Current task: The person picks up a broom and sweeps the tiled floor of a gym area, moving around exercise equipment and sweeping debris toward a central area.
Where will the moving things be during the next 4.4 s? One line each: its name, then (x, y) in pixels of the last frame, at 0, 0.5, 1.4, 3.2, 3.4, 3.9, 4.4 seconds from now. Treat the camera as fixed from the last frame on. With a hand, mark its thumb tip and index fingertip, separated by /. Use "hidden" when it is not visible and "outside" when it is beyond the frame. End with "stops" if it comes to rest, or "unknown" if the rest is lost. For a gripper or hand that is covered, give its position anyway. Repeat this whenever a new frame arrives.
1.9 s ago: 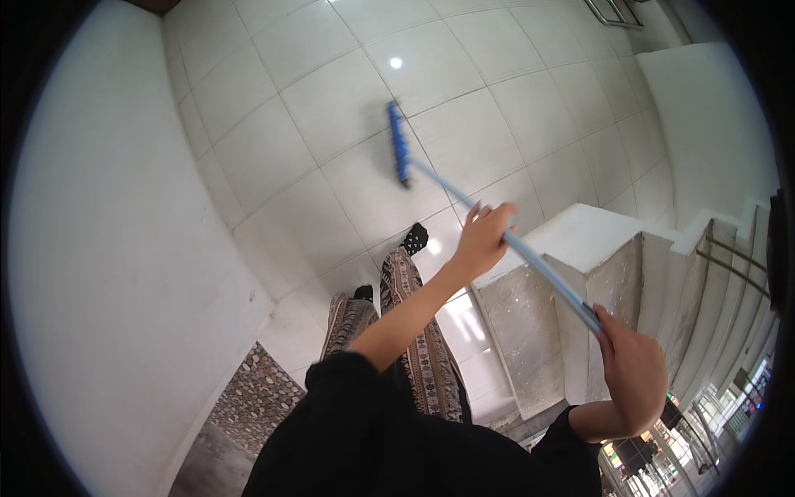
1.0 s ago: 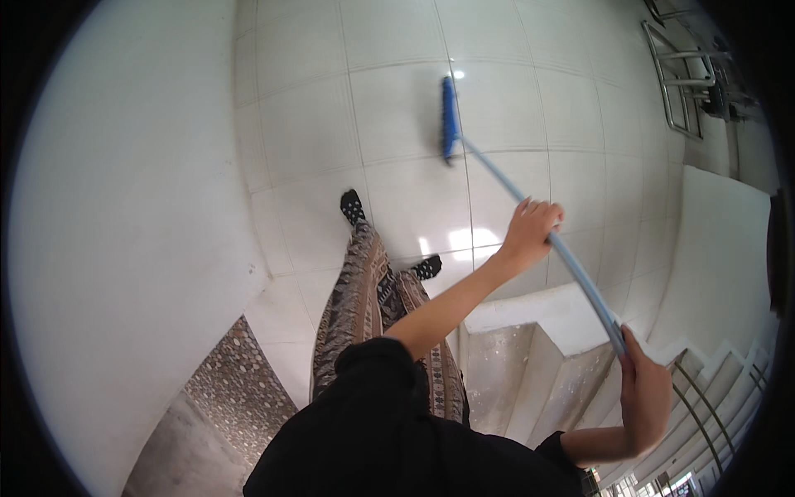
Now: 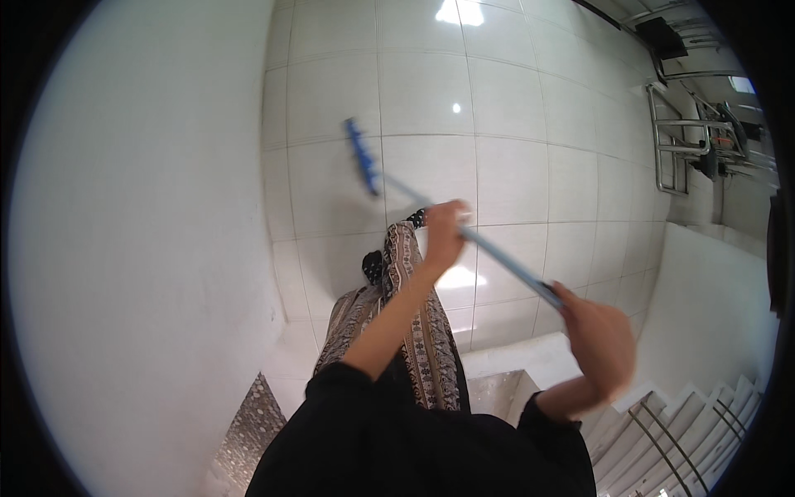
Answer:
blue broom with black bristles: (425, 201) (463, 171) (456, 108) outside outside outside outside
left hand: (463, 220)/(464, 209) (492, 216)/(500, 195) (480, 149)/(490, 130) (492, 36)/(498, 26) (532, 11)/(537, 5) outside outside
right hand: (566, 309)/(554, 285) (583, 252)/(573, 234) (582, 157)/(572, 155) (571, 2)/(562, 1) outside outside outside

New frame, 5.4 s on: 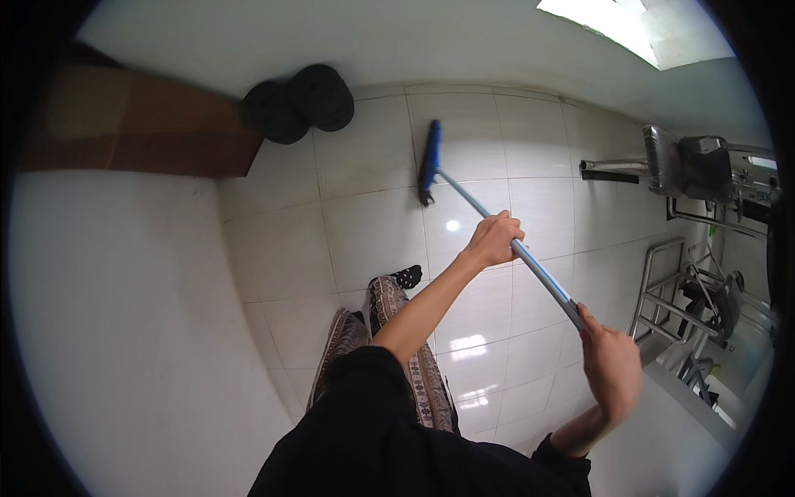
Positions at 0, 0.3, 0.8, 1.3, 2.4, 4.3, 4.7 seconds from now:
blue broom with black bristles: (481, 210) (367, 227) (553, 195) (483, 161) (608, 233) (613, 158) (611, 159)
left hand: (521, 249)/(511, 248) (396, 250)/(400, 241) (556, 247)/(563, 234) (468, 218)/(489, 210) (591, 278)/(593, 272) (593, 149)/(610, 154) (600, 169)/(600, 171)
right hand: (585, 333)/(580, 310) (492, 283)/(471, 264) (611, 322)/(609, 301) (543, 282)/(542, 267) (657, 326)/(653, 328) (604, 176)/(604, 180) (613, 185)/(603, 191)

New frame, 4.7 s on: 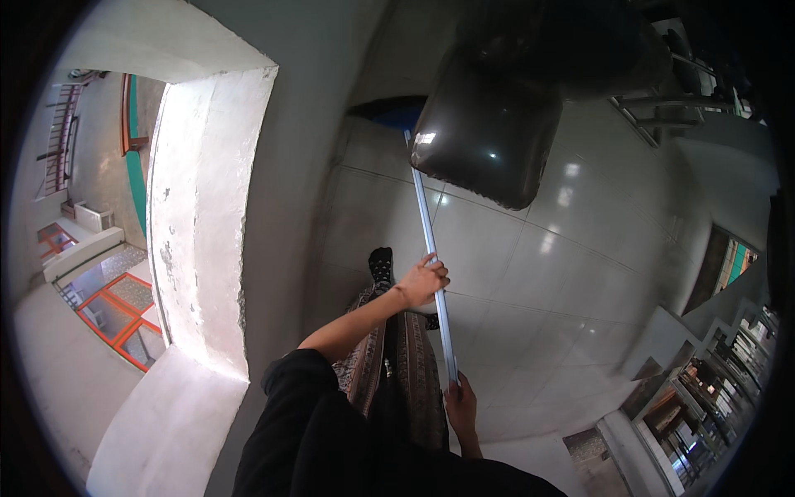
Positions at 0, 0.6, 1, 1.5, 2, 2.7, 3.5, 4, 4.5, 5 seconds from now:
blue broom with black bristles: (429, 239) (440, 290) (416, 288) (415, 310) (569, 305) (610, 272) (546, 133) (645, 186) (647, 189) (601, 84)
left hand: (434, 288)/(437, 282) (456, 346)/(462, 337) (439, 333)/(445, 320) (427, 341)/(432, 326) (554, 324)/(568, 314) (589, 293)/(598, 294) (533, 168)/(541, 153) (659, 234)/(651, 228) (638, 233)/(642, 230) (586, 113)/(590, 94)
right hand: (449, 380)/(451, 369) (493, 434)/(494, 421) (492, 416)/(493, 402) (511, 401)/(508, 393) (602, 398)/(603, 395) (636, 365)/(637, 367) (611, 211)/(607, 216) (710, 277)/(706, 273) (702, 271)/(699, 263) (618, 142)/(613, 140)

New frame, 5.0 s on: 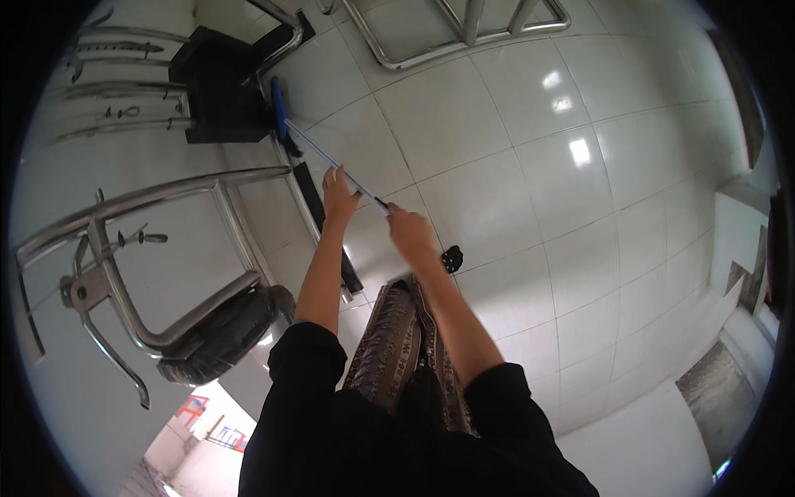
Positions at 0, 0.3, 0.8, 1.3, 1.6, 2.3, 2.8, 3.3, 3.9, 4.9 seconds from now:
blue broom with black bristles: (333, 164) (404, 170) (548, 240) (477, 236) (466, 165) (239, 168) (276, 151) (302, 119) (408, 142) (251, 173)
left hand: (366, 192)/(352, 167) (421, 221)/(427, 195) (567, 292)/(570, 278) (508, 253)/(519, 241) (519, 215)/(520, 196) (278, 184)/(280, 177) (348, 171)/(335, 176) (334, 153)/(330, 135) (463, 201)/(462, 182) (292, 197)/(290, 191)
right hand: (394, 218)/(396, 212) (470, 261)/(469, 250) (639, 402)/(640, 386) (603, 341)/(605, 340) (618, 362)/(631, 348) (303, 187)/(322, 204) (399, 238)/(420, 218) (349, 201)/(363, 189) (529, 286)/(543, 266) (316, 218)/(330, 218)

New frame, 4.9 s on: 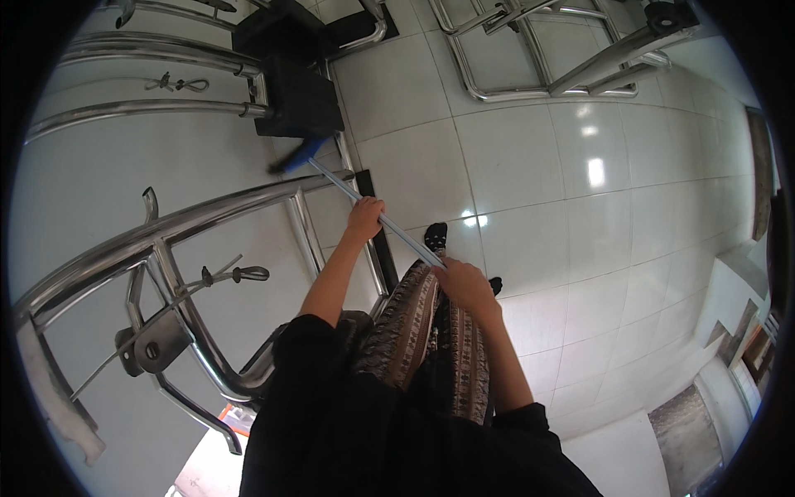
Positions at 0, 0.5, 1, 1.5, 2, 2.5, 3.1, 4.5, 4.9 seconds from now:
blue broom with black bristles: (350, 193) (365, 193) (350, 186) (381, 200) (468, 250) (430, 181) (484, 202) (562, 219) (581, 227)
left hand: (381, 220)/(380, 215) (396, 220)/(398, 215) (382, 217)/(392, 208) (422, 238)/(435, 223) (494, 300)/(500, 296) (451, 230)/(460, 217) (484, 245)/(491, 231) (555, 266)/(563, 261) (564, 277)/(572, 276)
right hand: (441, 270)/(448, 269) (449, 278)/(456, 267) (464, 246)/(477, 259) (523, 310)/(532, 302) (544, 390)/(552, 384) (505, 316)/(507, 306) (534, 343)/(538, 335) (590, 357)/(594, 346) (590, 375)/(596, 365)

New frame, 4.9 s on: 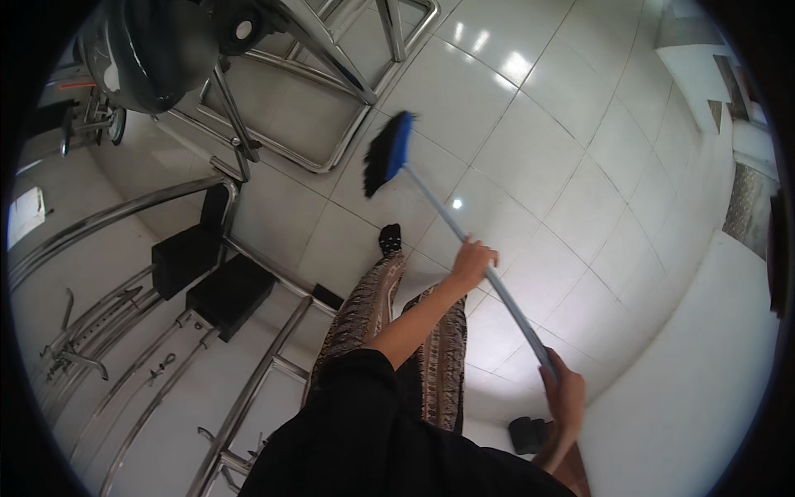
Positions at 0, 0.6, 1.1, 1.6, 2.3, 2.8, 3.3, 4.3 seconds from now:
blue broom with black bristles: (456, 230) (375, 169) (366, 190) (363, 126) (395, 224) (383, 280) (526, 194) (597, 188)
left hand: (489, 271)/(494, 267) (400, 200)/(415, 187) (403, 225)/(426, 214) (404, 120)/(385, 134) (444, 232)/(431, 230) (409, 289)/(407, 274) (533, 204)/(538, 189) (594, 219)/(598, 209)
right hand: (545, 370)/(552, 351) (488, 289)/(506, 286) (551, 323)/(561, 330) (506, 238)/(542, 265) (579, 360)/(597, 353) (499, 341)/(505, 333) (640, 309)/(645, 305) (641, 338)/(645, 334)

